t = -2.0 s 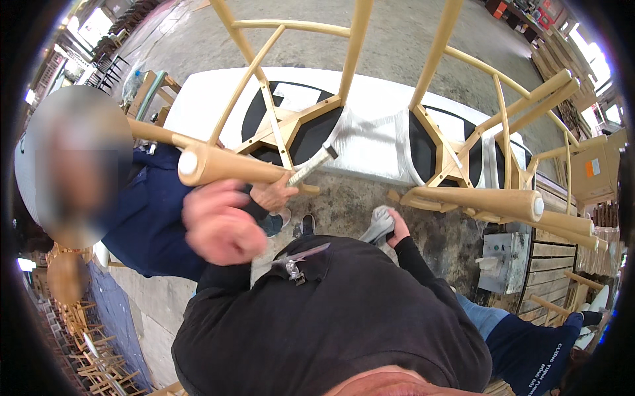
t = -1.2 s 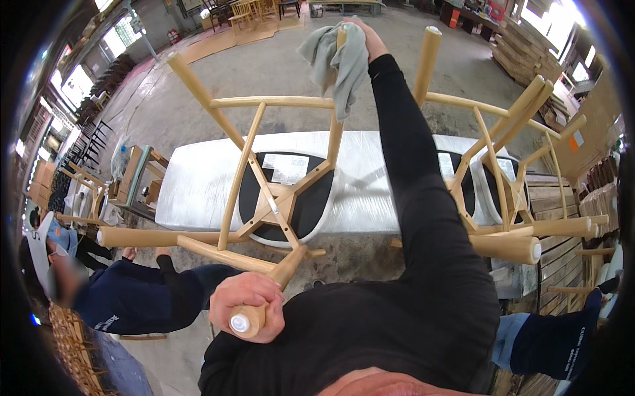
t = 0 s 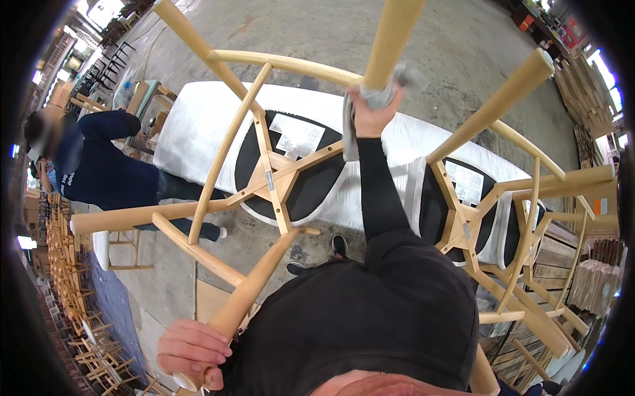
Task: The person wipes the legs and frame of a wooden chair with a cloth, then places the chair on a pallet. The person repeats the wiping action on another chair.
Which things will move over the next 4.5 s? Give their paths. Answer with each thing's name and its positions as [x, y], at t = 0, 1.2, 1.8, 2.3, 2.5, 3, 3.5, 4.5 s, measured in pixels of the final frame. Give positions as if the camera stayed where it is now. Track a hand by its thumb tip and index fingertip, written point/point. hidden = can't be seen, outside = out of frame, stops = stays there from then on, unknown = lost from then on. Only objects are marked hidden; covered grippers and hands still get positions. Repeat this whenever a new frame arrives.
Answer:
grey cloth: [375, 99] [363, 111] [354, 129] [224, 43] [211, 51] [283, 162] [290, 254] [210, 287]
left hand: [231, 372]/[196, 364] [230, 378]/[199, 366] [239, 366]/[207, 346] [248, 368]/[225, 362] [242, 367]/[218, 359] outside/[122, 346] outside/[166, 355] [172, 390]/[131, 355]
right hand: [347, 87]/[384, 79] [347, 100]/[387, 86] [352, 98]/[374, 78] [218, 51]/[230, 33] [219, 57]/[221, 37] [317, 129]/[291, 105] [282, 245]/[289, 224] [216, 304]/[214, 294]

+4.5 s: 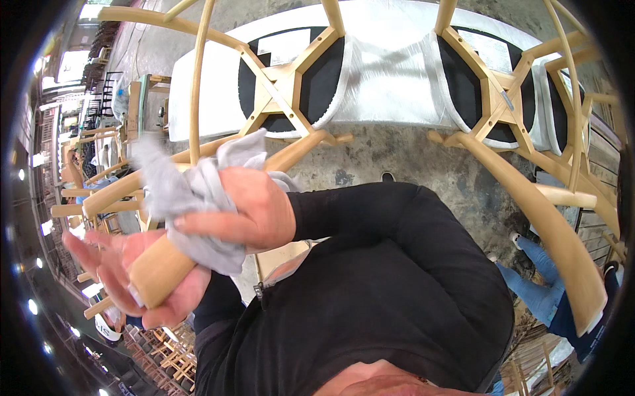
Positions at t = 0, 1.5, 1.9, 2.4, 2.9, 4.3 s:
grey cloth: [203, 203] [264, 217] [233, 45] outside [231, 43] [198, 230]
left hand: [144, 327]/[84, 272] [155, 287]/[95, 236] [115, 258]/[95, 272] [121, 176]/[114, 178] [118, 177]/[114, 181] [183, 247]/[170, 232]
right hand: [220, 227]/[203, 207] [253, 228]/[213, 195] [176, 77]/[173, 67] [208, 10]/[203, 6] [222, 49]/[212, 46] [125, 128]/[141, 117]

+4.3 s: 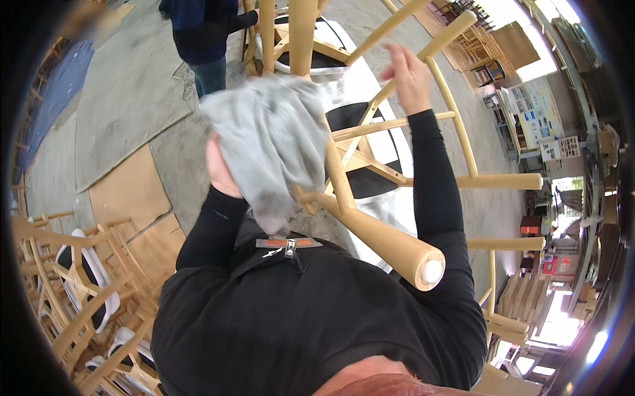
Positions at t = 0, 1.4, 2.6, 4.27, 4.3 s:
grey cloth: [270, 144] [329, 161] [303, 37] [327, 103] [327, 113]
wooden chair with black seat underside: [351, 156] [351, 156] [351, 156] [379, 193] [384, 196]
left hand: [223, 116]/[253, 98] [342, 139]/[327, 124] [295, 33]/[319, 23] [350, 100]/[364, 54] [352, 107]/[367, 60]
right hand: [392, 53]/[379, 56] [394, 85]/[398, 89] [405, 90]/[406, 98] [490, 313]/[491, 307] [488, 319]/[489, 311]

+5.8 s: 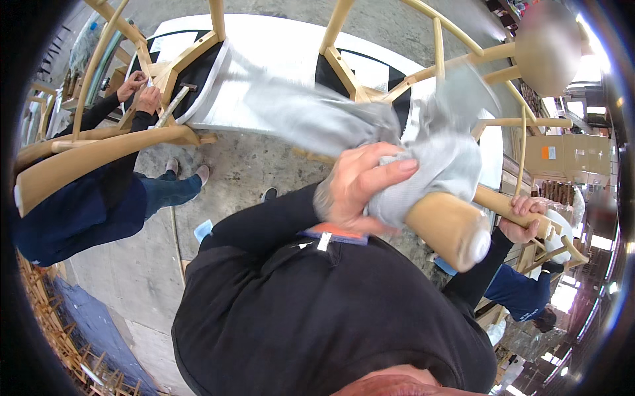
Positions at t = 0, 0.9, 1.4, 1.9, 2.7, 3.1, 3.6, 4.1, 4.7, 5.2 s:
grey cloth: [412, 158] [431, 214] [353, 123] [345, 143] [310, 144] [293, 124] [319, 140] [315, 168] [333, 102] hidden
wooden chair with black seat underside: [375, 101] [381, 115] stops
left hand: [390, 230]/[399, 154] [425, 242]/[454, 147] [351, 155]/[336, 125] [322, 181]/[315, 146] [302, 135]/[318, 126] [317, 137]/[323, 119] [324, 141]/[322, 120] [323, 149]/[312, 135] [299, 77]/[321, 70] outside
right hand: [539, 227]/[535, 211] [530, 223]/[529, 215] [532, 207]/[529, 199] [534, 216]/[530, 208] [524, 211]/[523, 208] [526, 211]/[524, 211] [526, 202]/[525, 205] [534, 210]/[531, 197] [539, 217]/[533, 208] [531, 226]/[528, 220]

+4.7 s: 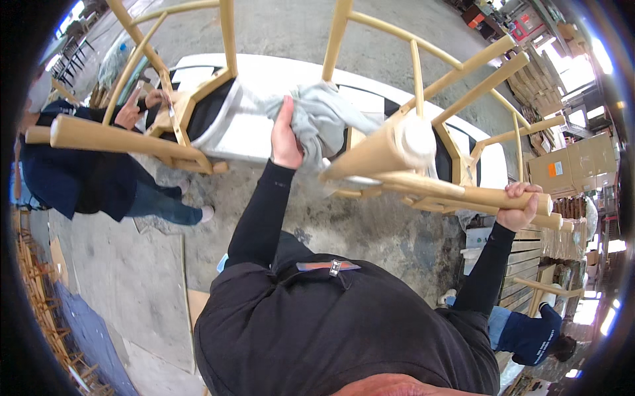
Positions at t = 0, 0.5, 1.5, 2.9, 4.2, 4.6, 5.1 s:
grey cloth: [319, 119] outside outside [353, 45] [374, 38] [440, 55] [393, 43]
left hand: [290, 97]/[308, 92] outside outside [364, 56]/[370, 30] [385, 44]/[378, 30] [457, 78]/[449, 61] [412, 56]/[405, 45]
right hand: [537, 195]/[530, 189] [533, 210]/[528, 206] [532, 219]/[526, 216] [531, 216]/[526, 212] [533, 213]/[527, 211] [533, 206]/[526, 204] [540, 228]/[530, 222]

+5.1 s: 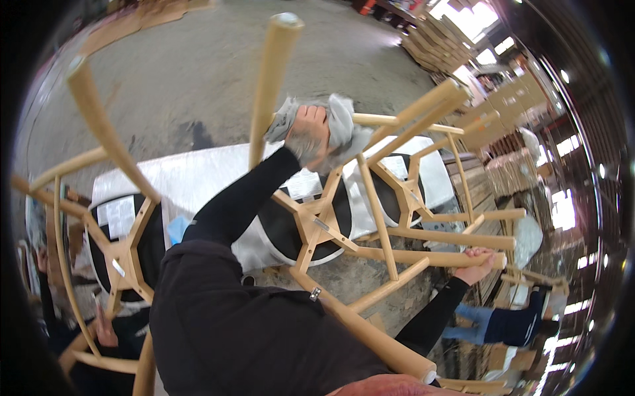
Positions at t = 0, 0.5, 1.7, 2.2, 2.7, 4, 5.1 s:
grey cloth: [322, 127] [244, 110] [241, 176] [256, 130] [260, 176] [289, 217] [316, 229]
left hand: [350, 142]/[335, 123] [255, 113]/[251, 104] [235, 176]/[246, 161] [248, 112]/[265, 110] [252, 159]/[261, 157] [300, 223]/[295, 215] [317, 257]/[330, 236]

